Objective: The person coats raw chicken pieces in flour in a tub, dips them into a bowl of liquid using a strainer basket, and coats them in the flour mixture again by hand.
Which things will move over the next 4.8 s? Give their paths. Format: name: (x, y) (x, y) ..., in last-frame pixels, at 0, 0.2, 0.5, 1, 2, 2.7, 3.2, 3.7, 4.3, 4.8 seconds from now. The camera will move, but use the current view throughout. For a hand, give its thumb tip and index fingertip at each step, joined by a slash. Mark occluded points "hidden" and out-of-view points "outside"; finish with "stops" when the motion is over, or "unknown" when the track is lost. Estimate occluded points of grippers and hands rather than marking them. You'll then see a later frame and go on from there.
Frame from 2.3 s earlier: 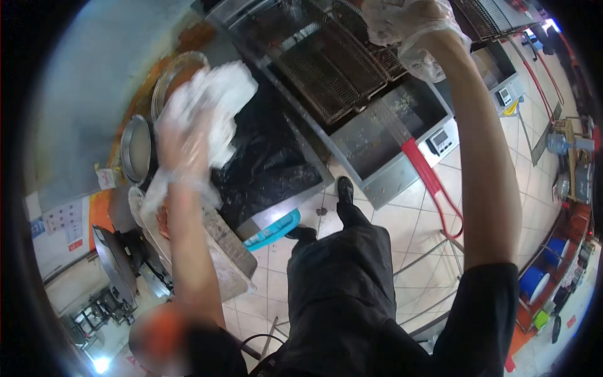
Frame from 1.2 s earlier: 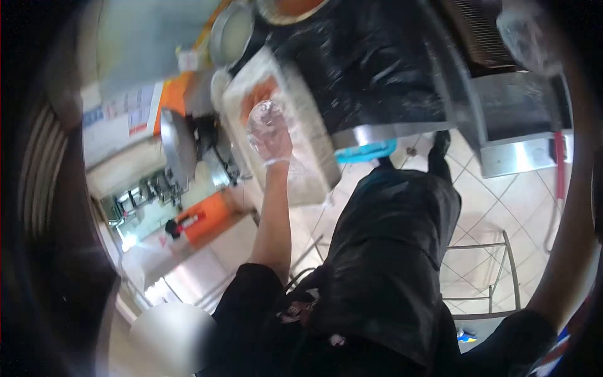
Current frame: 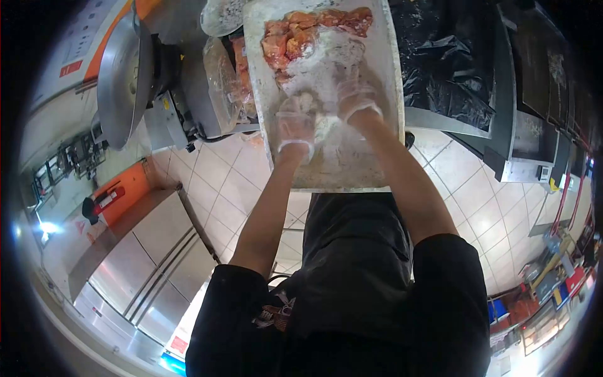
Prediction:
flour-coated chicken piece: hidden hidden (337, 39) (346, 70) (302, 88) (574, 90) hidden hidden hidden hidden
flour-coated chicken piece: hidden hidden hidden hidden (349, 111) (583, 129) (572, 105) hidden hidden hidden
left hand: (316, 110)/(297, 95) (301, 92)/(285, 81) (344, 54)/(342, 40) (358, 62)/(355, 68) (307, 91)/(300, 75) unknown
right hand: (340, 95)/(346, 75) (336, 89)/(335, 73) (352, 106)/(353, 101) (349, 118)/(353, 107) (346, 120)/(348, 115) (584, 131)/(584, 130) unknown

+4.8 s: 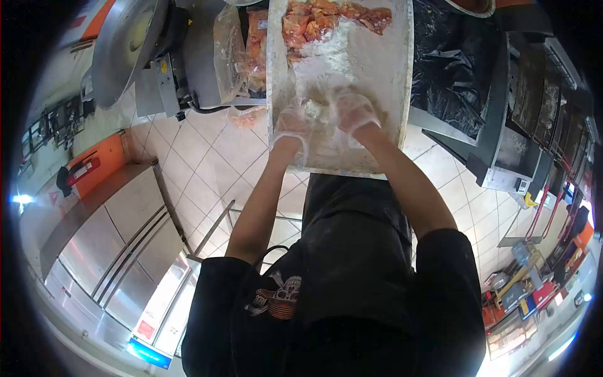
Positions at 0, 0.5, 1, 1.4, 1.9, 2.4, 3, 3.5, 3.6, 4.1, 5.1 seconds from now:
flour-coated chicken piece: hidden hidden (322, 89) (466, 74) (564, 144) hidden hidden hidden hidden hidden hidden
flour-coated chicken piece: hidden hidden (358, 86) (524, 126) (564, 148) hidden hidden hidden hidden hidden hidden
left hand: (307, 119)/(304, 103) (327, 109)/(318, 97) (335, 93)/(329, 84) (465, 79)/(461, 58) (563, 156)/(562, 145) (360, 110)/(347, 105) (352, 113)/(340, 103) (334, 119)/(318, 103) (328, 108)/(310, 91) (329, 117)/(320, 106) (327, 126)/(320, 119)
right hand: (336, 113)/(335, 98) (351, 117)/(357, 103) (354, 93)/(353, 88) (521, 135)/(524, 127) (567, 144)/(568, 141) (525, 115)/(526, 97) (332, 99)/(346, 74) (351, 122)/(357, 100) (341, 96)/(350, 76) (339, 113)/(342, 95) (352, 126)/(356, 115)

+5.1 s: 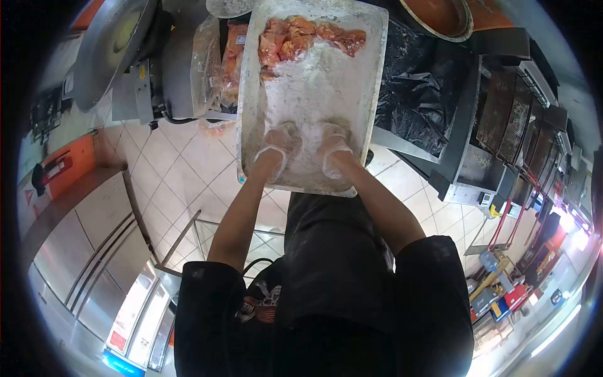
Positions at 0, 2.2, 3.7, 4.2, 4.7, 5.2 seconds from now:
left hand: (293, 143)/(287, 136) (318, 136)/(306, 128) (291, 87)/(289, 79) (299, 75)/(291, 76) (290, 61)/(283, 55) (302, 39)/(290, 53)
right hand: (318, 144)/(322, 133) (530, 156)/(531, 148) (325, 72)/(316, 60) (299, 75)/(318, 52) (326, 59)/(322, 48) (301, 100)/(308, 83)

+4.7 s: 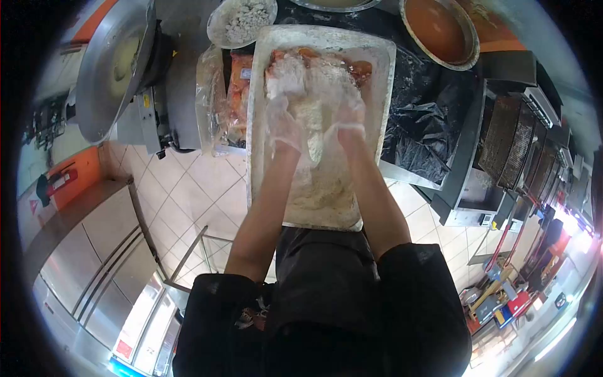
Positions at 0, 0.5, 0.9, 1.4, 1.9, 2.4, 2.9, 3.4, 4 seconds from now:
left hand: (295, 98)/(288, 91) (307, 72)/(295, 83) (310, 102)/(307, 99) (269, 113)/(268, 105) (244, 125)/(238, 123) (248, 120)/(245, 121) (216, 107)/(220, 101) (210, 62)/(209, 63) (224, 52)/(206, 34)
right hand: (332, 98)/(328, 84) (307, 134)/(314, 116) (319, 135)/(327, 132) (338, 129)/(344, 126) (325, 156)/(331, 152) (331, 165)/(337, 161) (334, 161)/(337, 155) (256, 99)/(263, 69) (288, 108)/(299, 90)

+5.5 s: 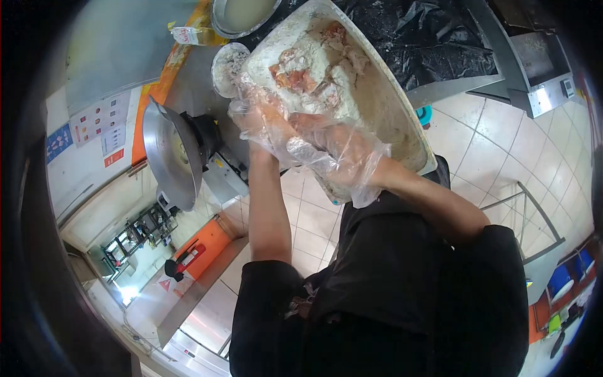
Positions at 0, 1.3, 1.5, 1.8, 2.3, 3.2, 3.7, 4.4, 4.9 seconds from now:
clear plastic bag of raw chicken: (287, 132) (322, 168) (308, 143) (335, 145) (340, 157) (330, 161) (345, 163) (363, 168) (350, 176)
left hand: (249, 86)/(256, 81) (288, 155)/(285, 138) (259, 118)/(258, 103) (304, 74)/(316, 79) (346, 122)/(347, 111) (303, 133)/(309, 127) (314, 114)/(332, 110) (338, 140)/(339, 132) (333, 154)/(336, 146)
right hand: (305, 153)/(301, 134) (350, 168)/(330, 150) (338, 124)/(316, 115) (350, 145)/(331, 137) (347, 141)/(339, 134) (328, 186)/(337, 164) (334, 192)/(339, 156) (366, 166)/(358, 163) (356, 150)/(346, 156)

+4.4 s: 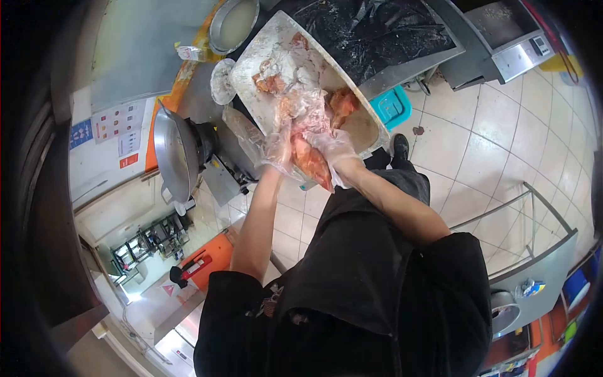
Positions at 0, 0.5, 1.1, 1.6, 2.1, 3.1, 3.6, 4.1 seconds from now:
clear plastic bag of raw chicken: (309, 139) (305, 150) (295, 134) (298, 116) (300, 113) (252, 132) (273, 122) (273, 122)
left hand: (289, 120)/(295, 117) (290, 135)/(294, 129) (268, 109)/(277, 106) (289, 132)/(277, 103) (280, 139)/(277, 115) (235, 143)/(230, 141) (282, 144)/(273, 137) (311, 154)/(314, 146)
right hand: (309, 136)/(306, 137) (303, 125)/(303, 137) (281, 132)/(280, 127) (271, 150)/(273, 146) (274, 154)/(277, 142) (252, 142)/(261, 115) (292, 100)/(298, 102) (303, 105)/(298, 87)

